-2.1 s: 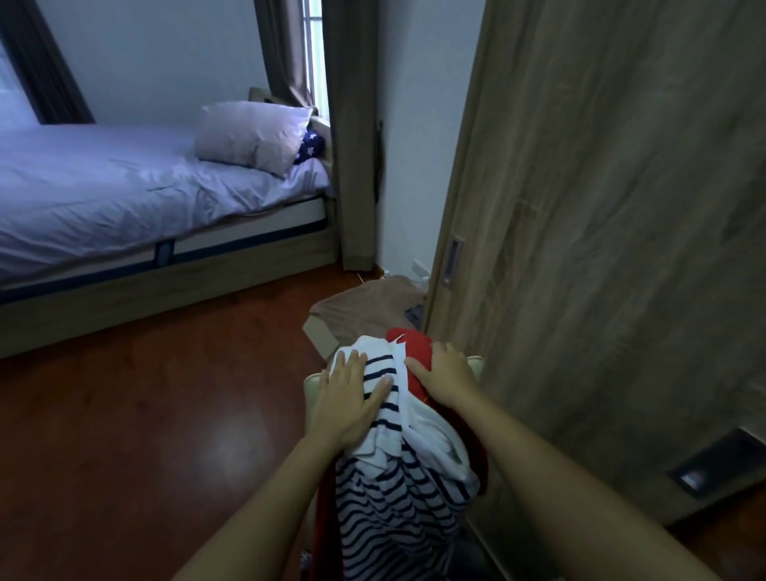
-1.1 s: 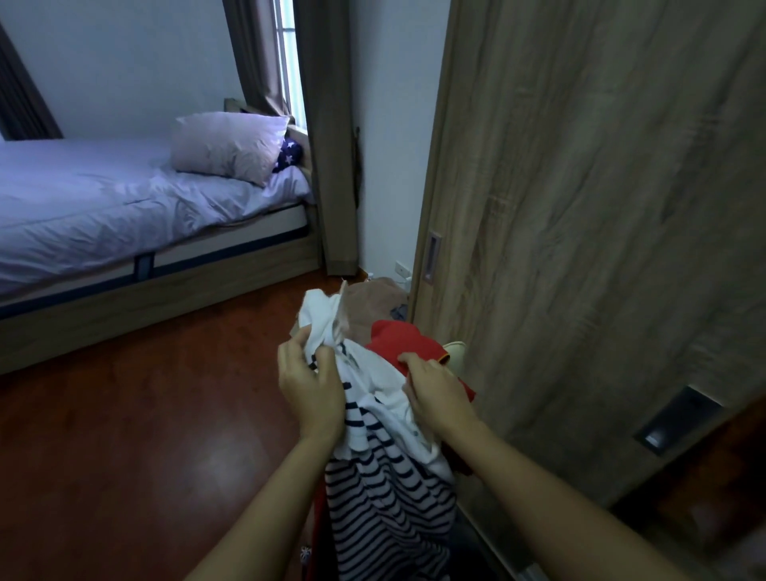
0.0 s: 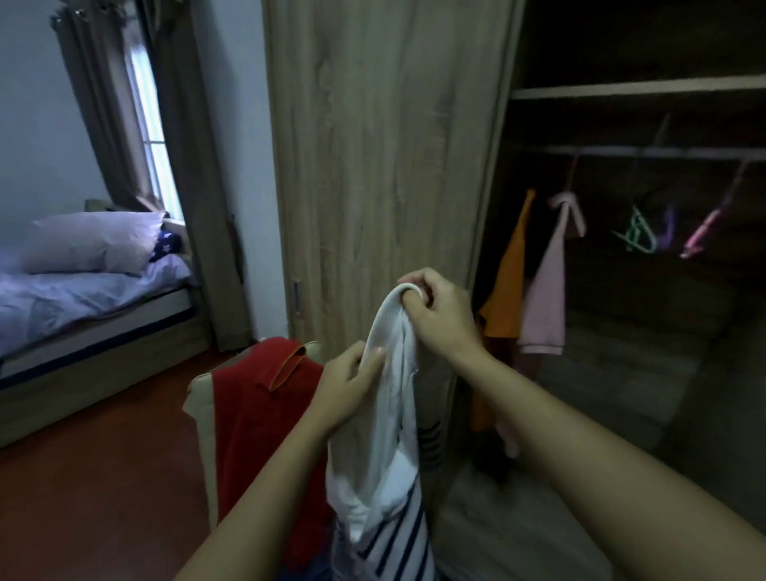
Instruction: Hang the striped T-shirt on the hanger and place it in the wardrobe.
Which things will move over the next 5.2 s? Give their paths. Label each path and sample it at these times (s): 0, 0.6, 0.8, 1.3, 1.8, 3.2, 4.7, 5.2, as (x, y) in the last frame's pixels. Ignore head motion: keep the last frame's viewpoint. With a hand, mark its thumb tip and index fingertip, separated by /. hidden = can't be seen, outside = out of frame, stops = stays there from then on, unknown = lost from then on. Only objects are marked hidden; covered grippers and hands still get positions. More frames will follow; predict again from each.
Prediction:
white and navy striped T-shirt: (381, 461) (525, 470) (544, 472) (580, 494) (625, 479) (670, 343) (690, 349) (646, 400)
green plastic hanger: (638, 231) (638, 231) (638, 231) (638, 231) (638, 231) (657, 216) (657, 220) (603, 275)
left hand: (389, 356)/(380, 371) (427, 364)/(431, 357) (454, 328)/(487, 319) (493, 310)/(486, 311) (538, 300)/(542, 298) (657, 196)/(617, 189) (680, 219)/(662, 211) (582, 294)/(569, 299)
right hand: (415, 293)/(404, 287) (650, 330)/(621, 327) (694, 354)/(669, 326) (759, 405)/(713, 389) outside/(764, 346) (725, 267)/(711, 253) (748, 295)/(729, 272) (703, 322)/(688, 298)

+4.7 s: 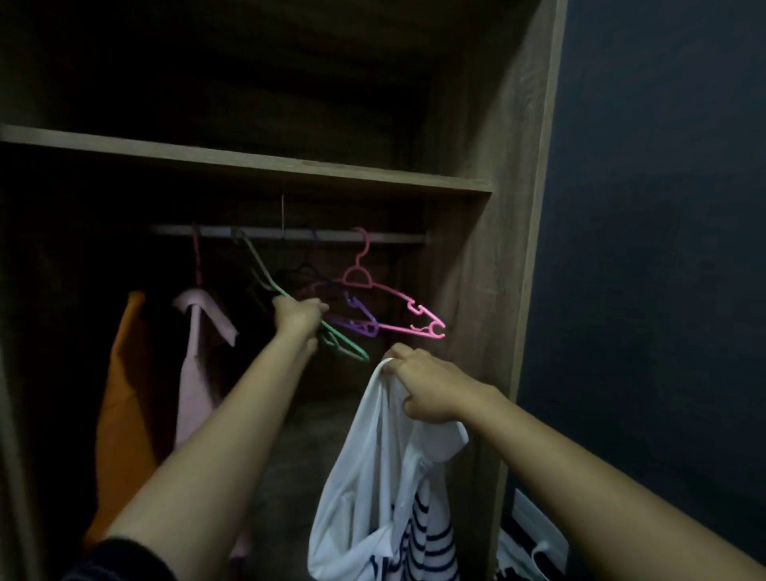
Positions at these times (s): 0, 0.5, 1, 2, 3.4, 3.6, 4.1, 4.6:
white and navy striped T-shirt: (385, 491) outside outside outside outside outside outside outside
green plastic hanger: (305, 311) (261, 452) outside outside outside outside outside (340, 580)
left hand: (325, 310)/(307, 301) (232, 496)/(215, 505) outside outside outside outside outside (256, 570)/outside
right hand: (408, 399)/(384, 371) (383, 438)/(360, 409) (389, 485)/(356, 440) (507, 460)/(506, 444) (519, 476)/(511, 486) (509, 461)/(502, 485) (502, 469)/(512, 478) (372, 429)/(369, 379)

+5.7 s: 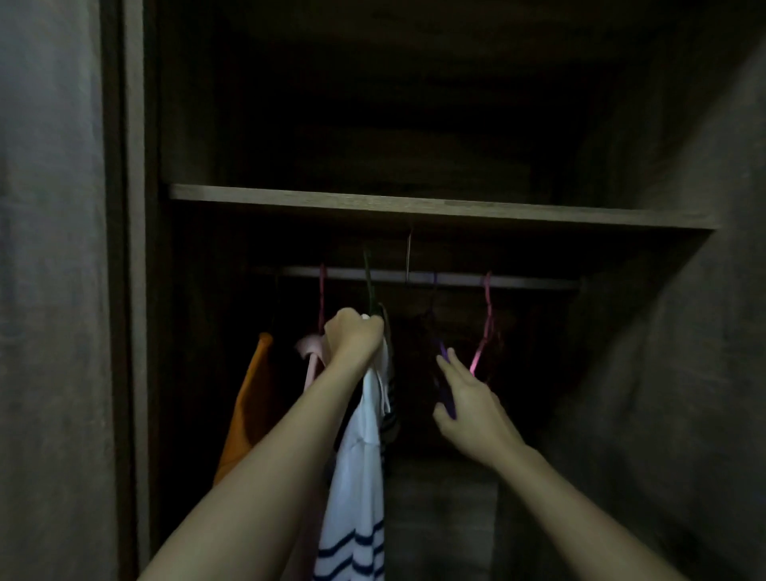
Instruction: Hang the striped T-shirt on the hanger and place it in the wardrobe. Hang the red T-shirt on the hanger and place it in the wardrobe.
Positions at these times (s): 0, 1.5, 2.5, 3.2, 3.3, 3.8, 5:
white and navy striped T-shirt: (357, 485) (468, 545) stops
purple plastic hanger: (444, 365) hidden hidden hidden hidden hidden (531, 404)

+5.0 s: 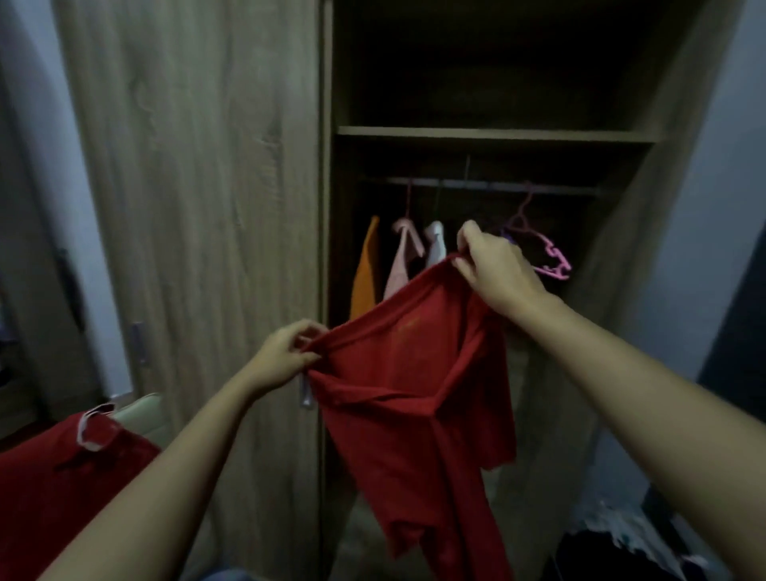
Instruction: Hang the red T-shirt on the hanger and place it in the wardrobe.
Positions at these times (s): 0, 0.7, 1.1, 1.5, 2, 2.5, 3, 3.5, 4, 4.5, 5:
red T-shirt with yellow trim: (425, 407) (503, 449) (506, 421) (497, 360) (510, 320) (512, 335) (509, 397) (516, 438) (514, 431) (623, 443) (656, 476)
purple plastic hanger: (507, 236) (507, 236) (507, 236) (507, 236) (501, 241) (506, 239) (464, 271) (425, 341) (469, 349) (522, 312) (571, 313)
left hand: (318, 357)/(334, 333) (382, 315)/(404, 306) (411, 307)/(431, 309) (473, 236)/(474, 239) (511, 227)/(496, 237) (510, 223)/(504, 216) (466, 289)/(464, 266) (402, 335)/(411, 343) (457, 342)/(463, 360) (522, 431)/(519, 405) (554, 450)/(545, 454)
right hand: (466, 270)/(467, 258) (600, 351)/(565, 353) (589, 334)/(557, 330) (548, 281)/(526, 273) (527, 261)/(512, 251) (533, 278)/(519, 270) (534, 324)/(519, 306) (542, 352)/(542, 315) (501, 333)/(489, 313) (552, 275)/(565, 291) (610, 269)/(621, 293)

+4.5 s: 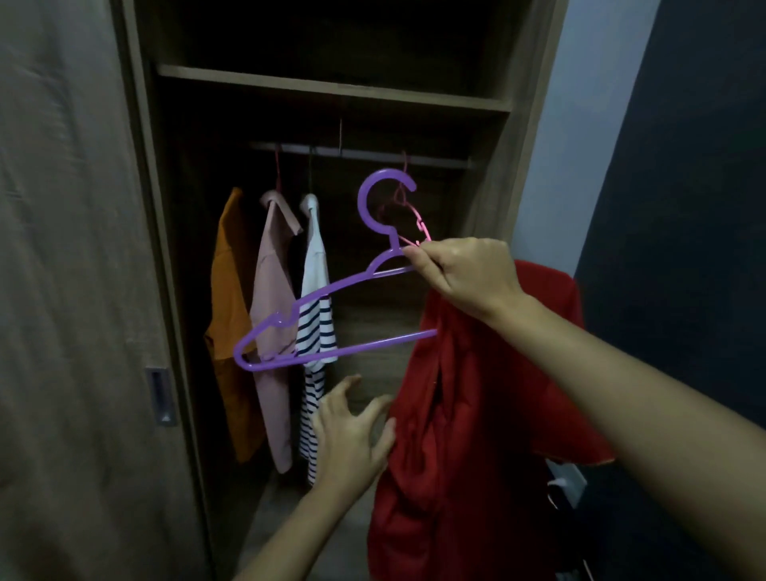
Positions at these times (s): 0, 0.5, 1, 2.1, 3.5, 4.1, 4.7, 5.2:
red T-shirt with yellow trim: (479, 425) (505, 441) (491, 462) (389, 452) (357, 435) (348, 412) (398, 341) (394, 310)
purple plastic hanger: (383, 294) (430, 291) (462, 345) (409, 320) (369, 296) (364, 257) (371, 193) (358, 169)
left hand: (392, 422)/(390, 394) (427, 433)/(421, 436) (373, 445)/(380, 386) (323, 322)/(315, 322) (290, 303)/(269, 305) (348, 264)/(332, 284) (315, 234)/(305, 199) (324, 235)/(313, 201)
right hand: (407, 249)/(427, 267) (461, 241)/(476, 266) (489, 295)/(501, 307) (472, 305)/(481, 309) (445, 296)/(445, 273) (355, 242)/(349, 259) (367, 224)/(362, 208) (362, 193)/(358, 195)

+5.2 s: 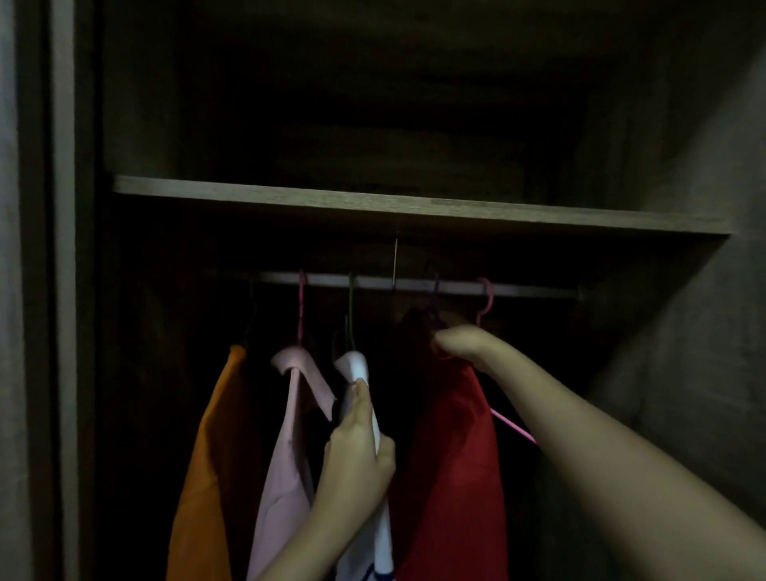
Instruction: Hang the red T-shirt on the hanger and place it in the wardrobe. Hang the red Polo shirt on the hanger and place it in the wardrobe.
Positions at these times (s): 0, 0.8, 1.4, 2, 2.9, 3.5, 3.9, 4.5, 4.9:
red T-shirt with yellow trim: (449, 479) outside stops
purple plastic hanger: (434, 314) (524, 403) stops
left hand: (383, 431)/(363, 369) (407, 579)/(334, 500) unknown
right hand: (434, 344)/(429, 349) (417, 500)/(407, 422) outside unknown

